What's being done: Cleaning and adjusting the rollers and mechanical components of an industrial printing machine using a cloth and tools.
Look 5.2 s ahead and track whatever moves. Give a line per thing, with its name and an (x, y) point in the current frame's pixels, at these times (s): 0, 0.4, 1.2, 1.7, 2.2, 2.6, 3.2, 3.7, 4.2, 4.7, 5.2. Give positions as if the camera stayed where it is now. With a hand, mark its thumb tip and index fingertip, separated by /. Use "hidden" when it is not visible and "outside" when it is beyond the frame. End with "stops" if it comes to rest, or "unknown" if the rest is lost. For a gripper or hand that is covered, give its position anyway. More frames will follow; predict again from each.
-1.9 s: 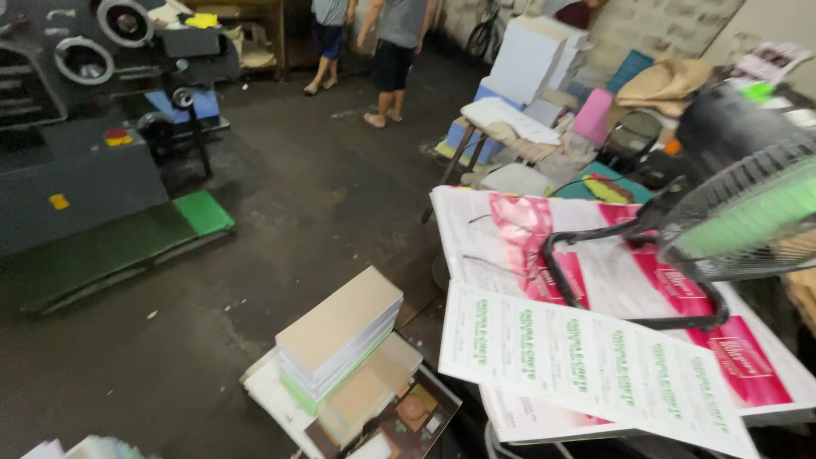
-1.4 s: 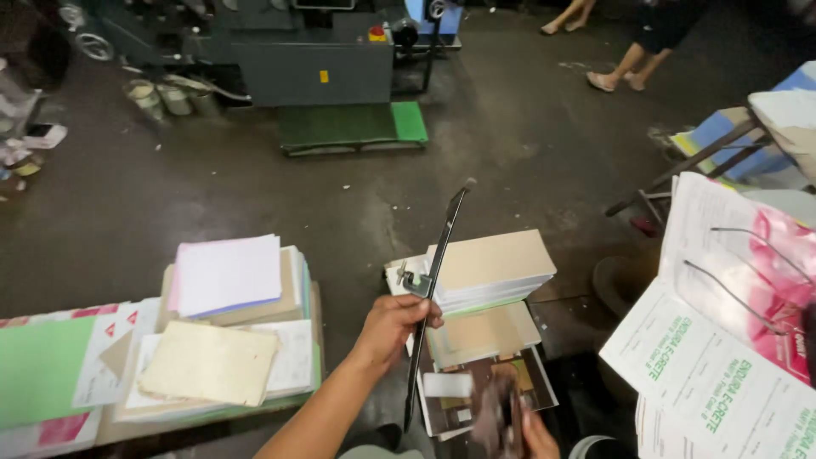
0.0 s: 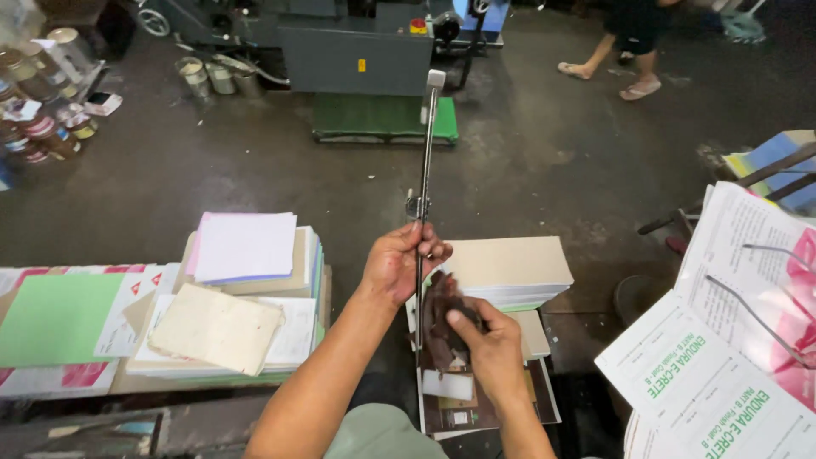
long black metal guide strip with clamp and thumbscrew: (422, 217) (427, 195) (374, 67) (217, 10) outside outside outside outside outside outside outside
dirty brown cleaning rag: (446, 319) (530, 192) outside outside outside outside outside outside outside outside outside
left hand: (417, 217)/(427, 230) (416, 205)/(423, 222) (361, 99)/(369, 124) (233, 29)/(238, 30) outside outside outside outside outside outside outside
right hand: (447, 312)/(447, 296) (558, 202)/(545, 177) outside outside outside outside outside outside outside outside unknown

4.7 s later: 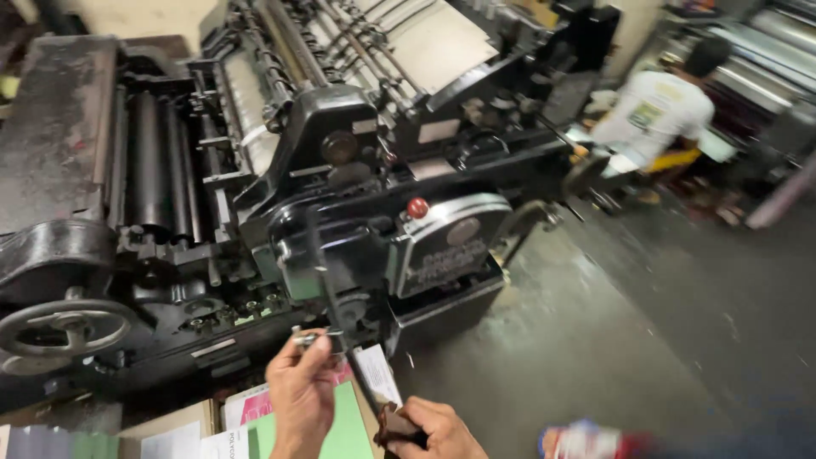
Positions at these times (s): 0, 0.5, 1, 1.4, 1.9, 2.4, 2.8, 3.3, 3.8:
long black metal guide strip with clamp and thumbscrew: (342, 338) (305, 292) (332, 230) (328, 199) (323, 187) (327, 179) stops
dirty brown cleaning rag: (398, 427) (542, 212) (506, 81) (406, 144) (388, 151) (349, 131) (345, 165) (343, 163) (339, 150)
left hand: (320, 342)/(320, 335) (294, 304)/(295, 306) (320, 239)/(320, 238) (320, 207)/(316, 208) (320, 200)/(313, 200) (325, 193)/(318, 195) (326, 192)/(317, 195) (324, 192)/(317, 195) (330, 188)/(320, 193)
right hand: (397, 441)/(399, 422) (560, 208)/(543, 197) (500, 95)/(504, 77) (409, 153)/(395, 136) (397, 169)/(377, 166) (361, 127)/(343, 131) (359, 159)/(362, 157) (359, 164)/(360, 163) (356, 157)/(355, 157)

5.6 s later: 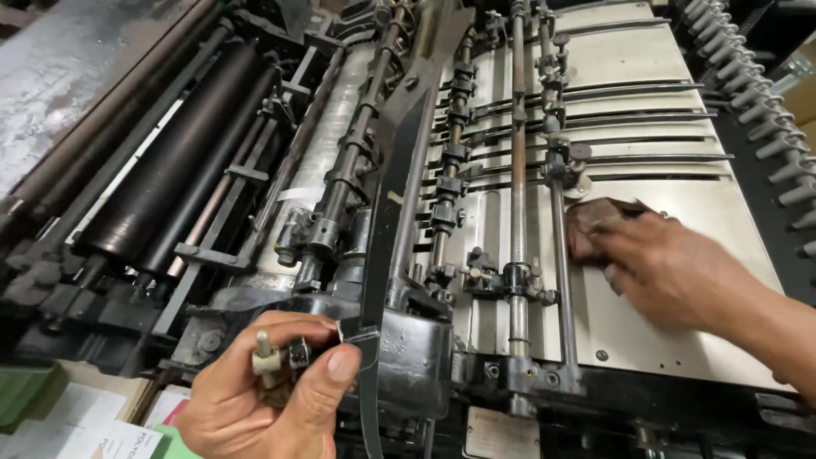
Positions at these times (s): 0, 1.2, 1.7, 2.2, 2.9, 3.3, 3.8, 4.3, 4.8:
long black metal guide strip with clamp and thumbscrew: (372, 312) (364, 315) (410, 291) (391, 294) (383, 225) (399, 230) (411, 237) stops
dirty brown cleaning rag: (606, 229) hidden hidden (575, 227) (714, 251) (714, 182) (665, 178) (589, 203) (593, 184)
left hand: (345, 337)/(321, 328) (351, 291)/(348, 296) (402, 265)/(402, 278) (380, 267)/(378, 266) (355, 240)/(344, 241) (367, 243)/(355, 239) (379, 255)/(366, 255) (380, 252)/(368, 253) (383, 259)/(371, 263)

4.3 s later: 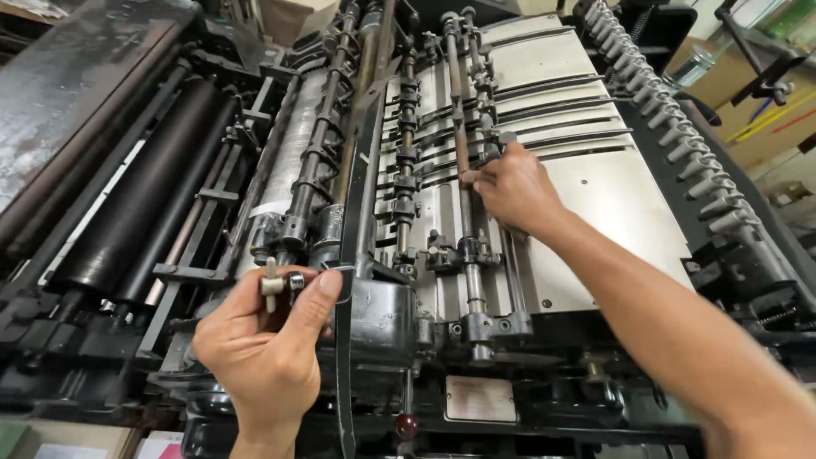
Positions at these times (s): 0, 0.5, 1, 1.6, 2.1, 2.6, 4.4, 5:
long black metal guide strip with clamp and thumbscrew: (347, 261) (351, 261) (364, 258) (389, 252) (407, 279) (387, 273) hidden (578, 253)
dirty brown cleaning rag: (507, 210) (501, 193) (481, 158) (479, 253) (768, 394) (562, 425) outside outside
left hand: (329, 274)/(319, 278) (333, 279)/(323, 285) (350, 275)/(334, 284) (377, 255)/(368, 271) (392, 257)/(379, 280) (367, 254)/(355, 279) (502, 138)/(507, 128) (511, 128)/(485, 133)
right hand: (483, 188)/(482, 175) (487, 200)/(493, 189) (442, 160)/(443, 163) (472, 228)/(478, 223) (755, 385)/(776, 348) outside/(563, 425) unknown

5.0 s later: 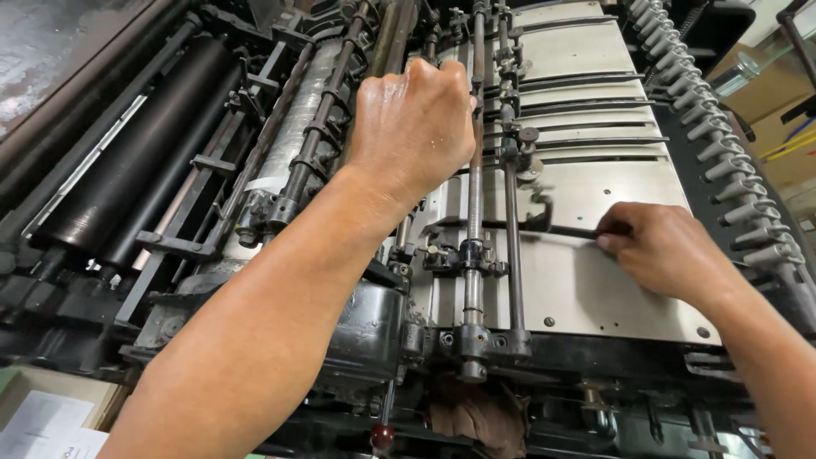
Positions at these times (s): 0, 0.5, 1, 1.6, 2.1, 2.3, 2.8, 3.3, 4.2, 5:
long black metal guide strip with clamp and thumbscrew: (546, 229) (552, 203) (559, 196) (555, 198) (567, 210) (565, 212) (557, 215) (544, 213) (534, 211) (534, 208)
left hand: (468, 98)/(444, 102) (466, 99)/(440, 102) (460, 90)/(433, 96) (466, 90)/(438, 88) (480, 157)/(485, 147) (474, 200)/(481, 189) (454, 208)/(460, 202) (448, 211)/(457, 198) (437, 209)/(445, 195) (436, 207)/(441, 198)
right hand: (605, 240)/(609, 235) (595, 207)/(602, 202) (602, 204)/(592, 191) (591, 210)/(572, 193) (599, 220)/(588, 214) (592, 226)/(583, 219) (589, 220)/(574, 214) (557, 217)/(559, 198) (573, 202)/(578, 176) (615, 216)/(614, 207)

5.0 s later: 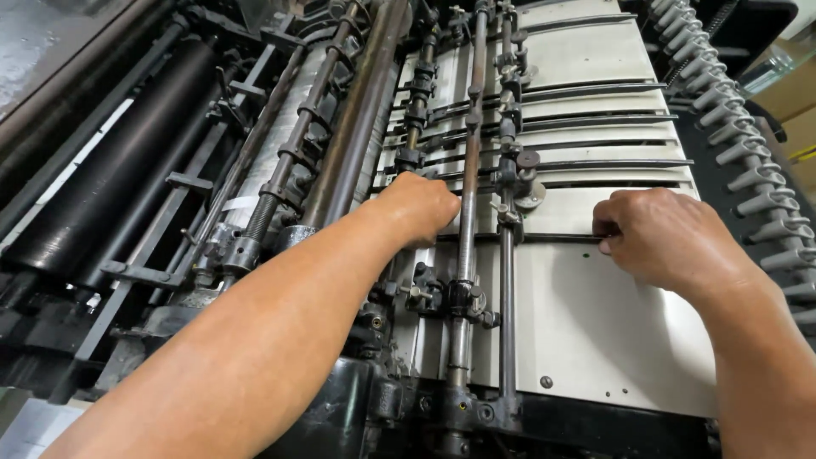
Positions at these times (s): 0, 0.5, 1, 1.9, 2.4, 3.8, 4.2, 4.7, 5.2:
long black metal guide strip with clamp and thumbscrew: (525, 237) (534, 237) (544, 241) (519, 240) (513, 241) (507, 251) (513, 250) stops
left hand: (424, 234)/(430, 225) (426, 230)/(434, 222) (432, 238)/(438, 226) (423, 239)/(431, 228) (421, 242)/(429, 228) (421, 212)/(433, 215) (417, 184)/(435, 180) (377, 127)/(385, 118) (423, 236)/(429, 231)
right hand: (610, 249)/(609, 238) (613, 251)/(613, 240) (594, 246)/(582, 242) (507, 227)/(499, 208) (487, 224)/(512, 206) (482, 249)/(490, 228) (540, 264)/(554, 224) (577, 245)/(576, 234) (569, 246)/(566, 239)

